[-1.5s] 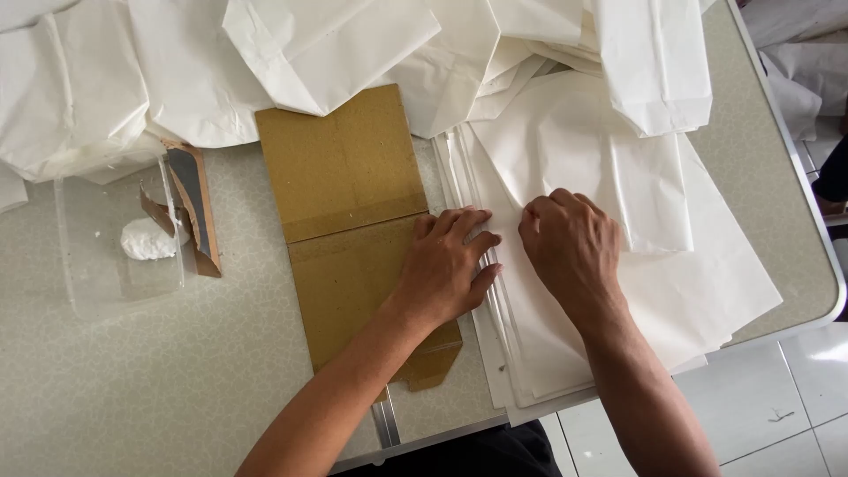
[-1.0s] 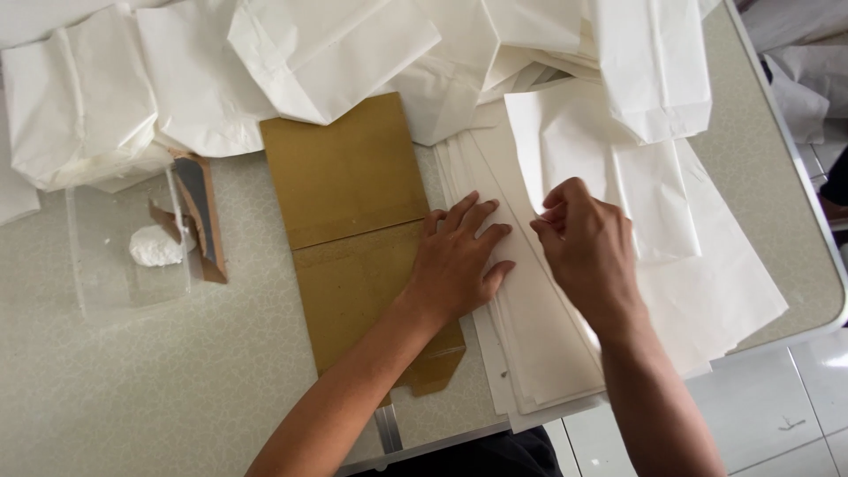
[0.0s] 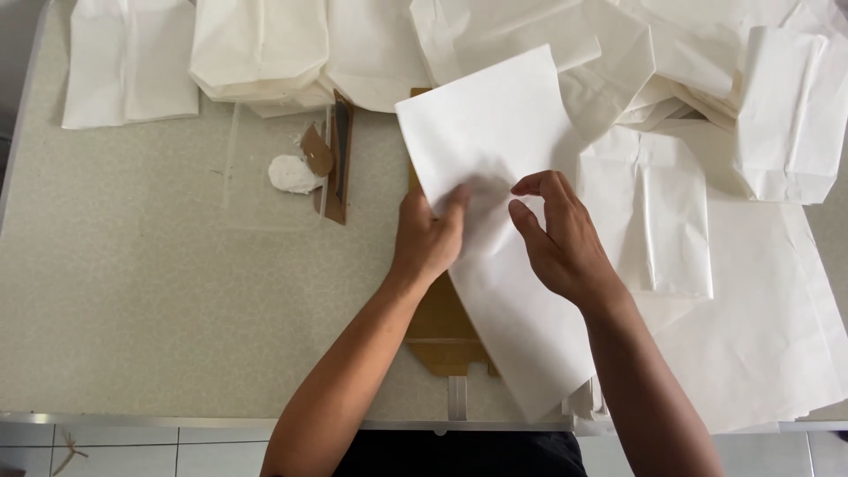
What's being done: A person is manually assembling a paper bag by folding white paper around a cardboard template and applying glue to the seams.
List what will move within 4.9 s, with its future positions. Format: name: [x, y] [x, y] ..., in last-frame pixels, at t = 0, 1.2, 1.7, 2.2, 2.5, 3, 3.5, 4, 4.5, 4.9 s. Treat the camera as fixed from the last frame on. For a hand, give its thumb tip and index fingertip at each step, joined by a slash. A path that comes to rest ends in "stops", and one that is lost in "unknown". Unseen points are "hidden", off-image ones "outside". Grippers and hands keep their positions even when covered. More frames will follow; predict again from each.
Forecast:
white paper sheet: [504, 219] [471, 220] [459, 211] [464, 250] [479, 321] [472, 288] [468, 290] [463, 287] [470, 278] [465, 283]
brown cardboard template: [444, 325] [584, 102] [614, 100] [647, 96] [554, 145] [499, 199] [494, 189] [488, 178] stops
left hand: [469, 182]/[473, 178] [372, 194]/[387, 182] [361, 239]/[370, 233] [437, 337]/[364, 299] [422, 295]/[418, 252] [410, 273]/[422, 238] [411, 284]/[415, 242] [401, 257]/[407, 222] [412, 183]/[414, 150] [409, 181]/[410, 150]
right hand: [518, 203]/[516, 194] [609, 116]/[613, 121] unknown

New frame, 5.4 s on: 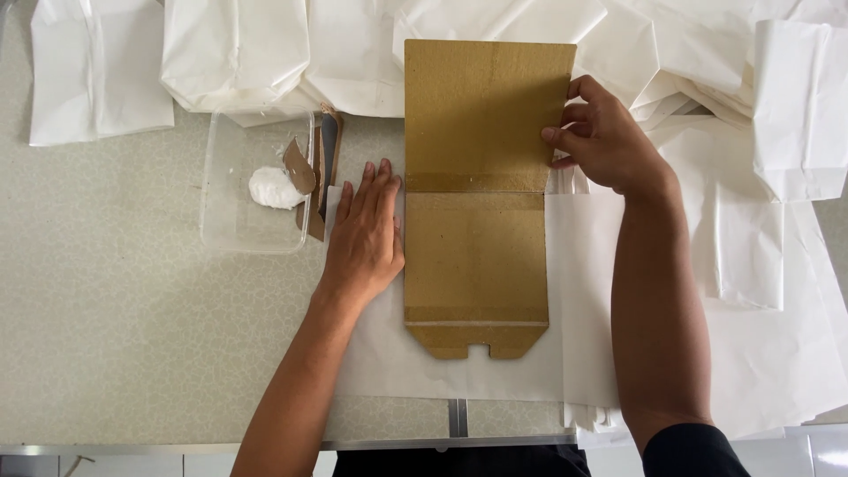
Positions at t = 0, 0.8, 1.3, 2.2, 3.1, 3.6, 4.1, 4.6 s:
white paper sheet: [466, 299] [464, 285] [462, 285] [449, 289] stops
left hand: [386, 221]/[398, 180] [377, 219]/[381, 176] [374, 216]/[381, 192] [467, 234]/[453, 195] [468, 228]/[456, 231] [448, 207]/[440, 196] [433, 211]/[425, 209] [465, 240]/[458, 228]
right hand: [548, 131]/[553, 111] [544, 120]/[540, 82] [540, 117]/[537, 73] [532, 124]/[541, 89] [507, 114]/[506, 129] [319, 198]/[326, 174] [282, 170]/[295, 127] [533, 182]/[536, 151]

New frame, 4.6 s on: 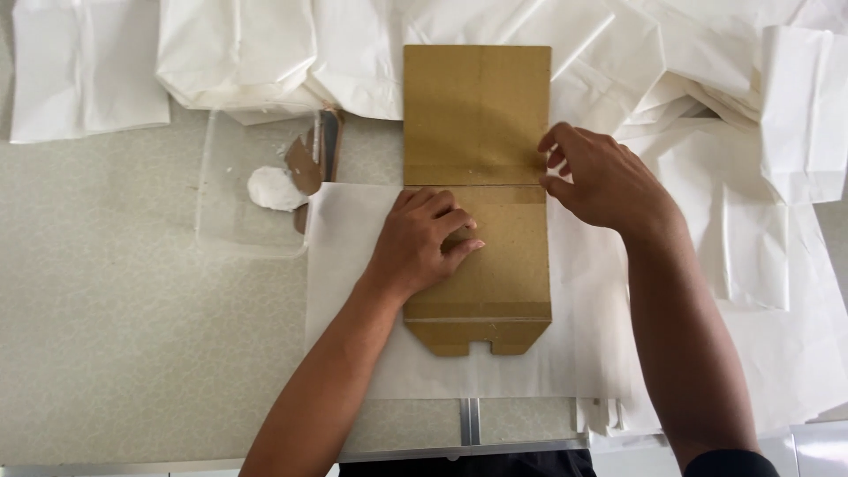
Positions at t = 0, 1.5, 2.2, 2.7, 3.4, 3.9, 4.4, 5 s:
white paper sheet: [457, 294] [448, 299] [444, 299] [446, 296] [440, 298] stops
brown cardboard template: [477, 196] [474, 184] stops
small brown glue spreader: [303, 167] [303, 167] [303, 167] [303, 167] [303, 167] [301, 165] [341, 134] [514, 170]
left hand: [475, 244]/[468, 232] [499, 270]/[486, 225] [491, 261]/[481, 212] [485, 256]/[485, 210] [477, 257]/[482, 230] [469, 253]/[456, 258] [478, 253]/[485, 225] [484, 252]/[481, 230]
right hand: [545, 185]/[548, 154] [532, 161]/[552, 122] [530, 160]/[546, 127] [511, 196]/[549, 118] [513, 189]/[536, 104] [305, 167]/[296, 98] [367, 139]/[363, 136] [526, 180]/[549, 148]

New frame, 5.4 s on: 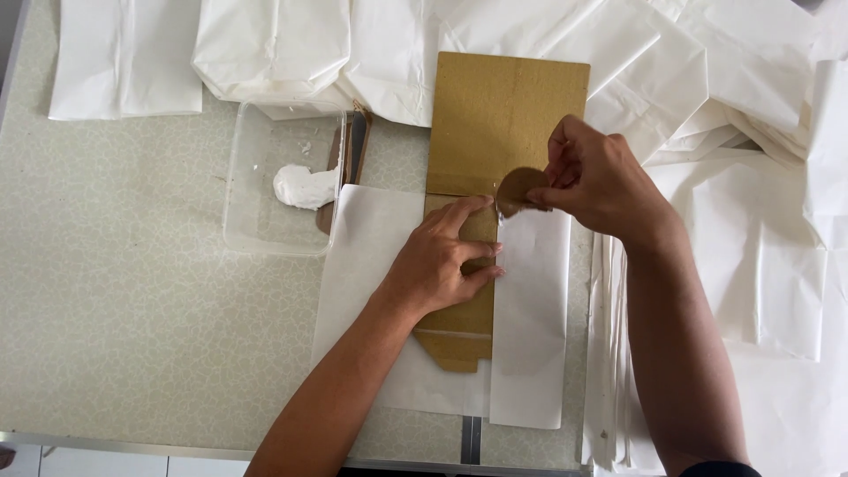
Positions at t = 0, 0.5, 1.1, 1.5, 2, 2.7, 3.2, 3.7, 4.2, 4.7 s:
small brown glue spreader: [522, 191] [525, 188] [517, 194] [521, 192] [514, 212] [511, 222] [514, 184] [550, 195] [542, 197] [526, 225]
right hand: [530, 201]/[551, 168] [534, 199]/[560, 165] [529, 206]/[547, 178] [533, 208]/[556, 173] [522, 221]/[536, 182] [526, 227]/[529, 191] [524, 194]/[544, 165] [561, 199]/[563, 185] [556, 219]/[574, 156] [543, 238]/[537, 243]

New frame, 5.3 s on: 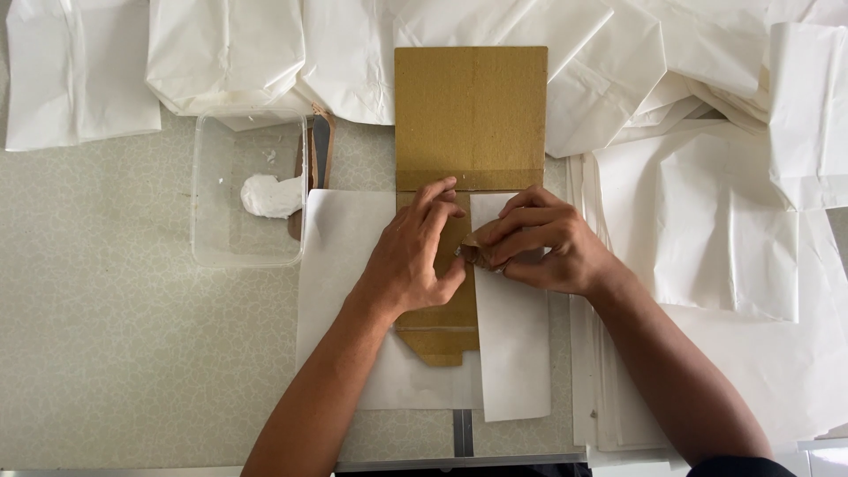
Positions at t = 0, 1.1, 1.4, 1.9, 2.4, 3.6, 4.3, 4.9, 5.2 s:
small brown glue spreader: [478, 248] [513, 178] [505, 174] [517, 166] [495, 177] [490, 213] [488, 213] [493, 181] [486, 199]
left hand: [459, 261]/[460, 220] [494, 303]/[486, 270] [492, 279]/[482, 258] [531, 359]/[536, 345] [527, 333]/[512, 327] [520, 332]/[512, 319] stops
right hand: [496, 255]/[492, 263] [508, 195]/[522, 191] [506, 193]/[520, 191] [523, 184]/[533, 181] [500, 188]/[513, 172] [491, 227]/[496, 218] [480, 241]/[485, 217] [475, 205]/[493, 183] [474, 224]/[484, 202]

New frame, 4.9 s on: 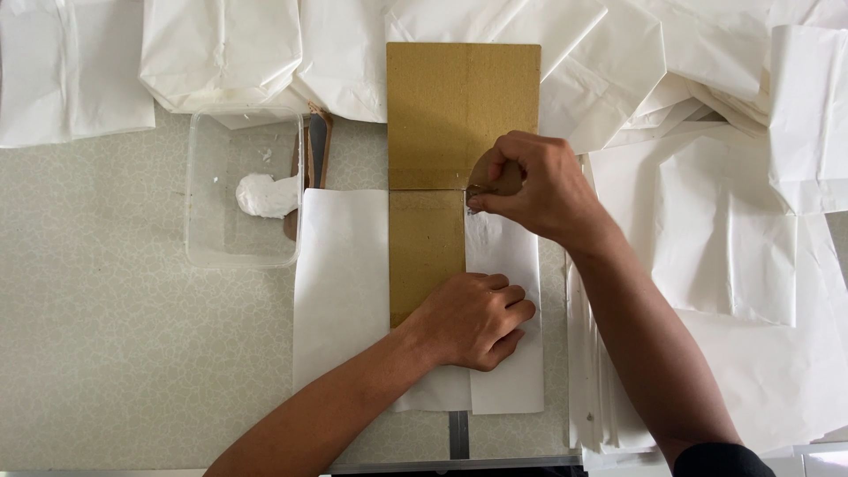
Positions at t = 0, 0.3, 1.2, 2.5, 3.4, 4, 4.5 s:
small brown glue spreader: [493, 182] [486, 200] [484, 218] [496, 188] [484, 203] [492, 195] [489, 184]
right hand: [475, 206]/[493, 184] [473, 225]/[484, 203] [475, 246]/[482, 220] [480, 211]/[493, 187] [467, 232]/[479, 206] [479, 224]/[484, 200] [463, 200]/[490, 194]

